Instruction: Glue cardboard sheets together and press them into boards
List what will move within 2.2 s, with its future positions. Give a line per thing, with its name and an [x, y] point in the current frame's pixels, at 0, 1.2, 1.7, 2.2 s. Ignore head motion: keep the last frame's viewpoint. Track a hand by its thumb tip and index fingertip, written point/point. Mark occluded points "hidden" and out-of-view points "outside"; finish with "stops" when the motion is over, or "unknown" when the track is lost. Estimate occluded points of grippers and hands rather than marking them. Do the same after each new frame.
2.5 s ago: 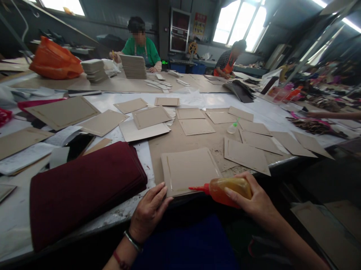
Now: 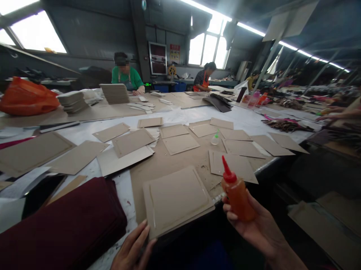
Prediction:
squeeze bottle of amber glue with red nozzle: [238, 197] [203, 149] [194, 149] [195, 154]
right hand: [243, 193]/[230, 189] [211, 149]/[202, 153] [189, 154]/[195, 147] [209, 178]/[203, 178]

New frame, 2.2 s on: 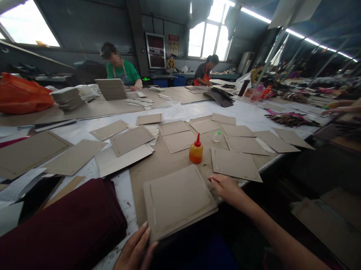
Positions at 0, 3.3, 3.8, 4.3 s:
grey-brown cardboard sheet: [179, 199] hidden [195, 116] [195, 116]

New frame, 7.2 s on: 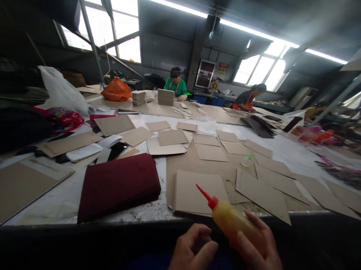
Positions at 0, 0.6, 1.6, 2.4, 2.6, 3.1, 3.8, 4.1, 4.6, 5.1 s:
squeeze bottle of amber glue with red nozzle: [234, 224] [261, 186] [249, 209] [207, 173] [205, 173] [205, 172] [203, 170] [204, 172] [206, 178] [209, 192]
left hand: [211, 241]/[211, 230] [176, 210]/[180, 198] [175, 211]/[180, 198] [174, 210]/[178, 200] [174, 210]/[177, 201] stops
right hand: [243, 225]/[246, 211] [270, 180]/[256, 181] [254, 205]/[253, 201] [204, 173]/[211, 165] [203, 172]/[209, 164] [203, 172]/[208, 165] [201, 169]/[206, 163] [202, 171]/[207, 165] [203, 177]/[209, 171] [207, 192]/[212, 184]

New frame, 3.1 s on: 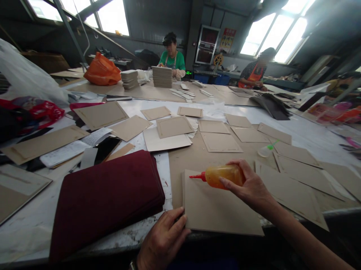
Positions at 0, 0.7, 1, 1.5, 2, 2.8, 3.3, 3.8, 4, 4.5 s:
squeeze bottle of amber glue with red nozzle: [223, 176] [220, 173] [222, 176] [227, 186] [236, 212] [251, 234] [279, 242] [325, 255] [341, 262] [312, 221]
right hand: [222, 178]/[227, 167] [218, 174]/[225, 164] [220, 178]/[226, 167] [224, 188]/[230, 177] [233, 215]/[238, 200] [250, 238]/[253, 219] [277, 245]/[280, 224] [325, 258]/[326, 237] [341, 266]/[343, 245] [311, 223]/[321, 213]

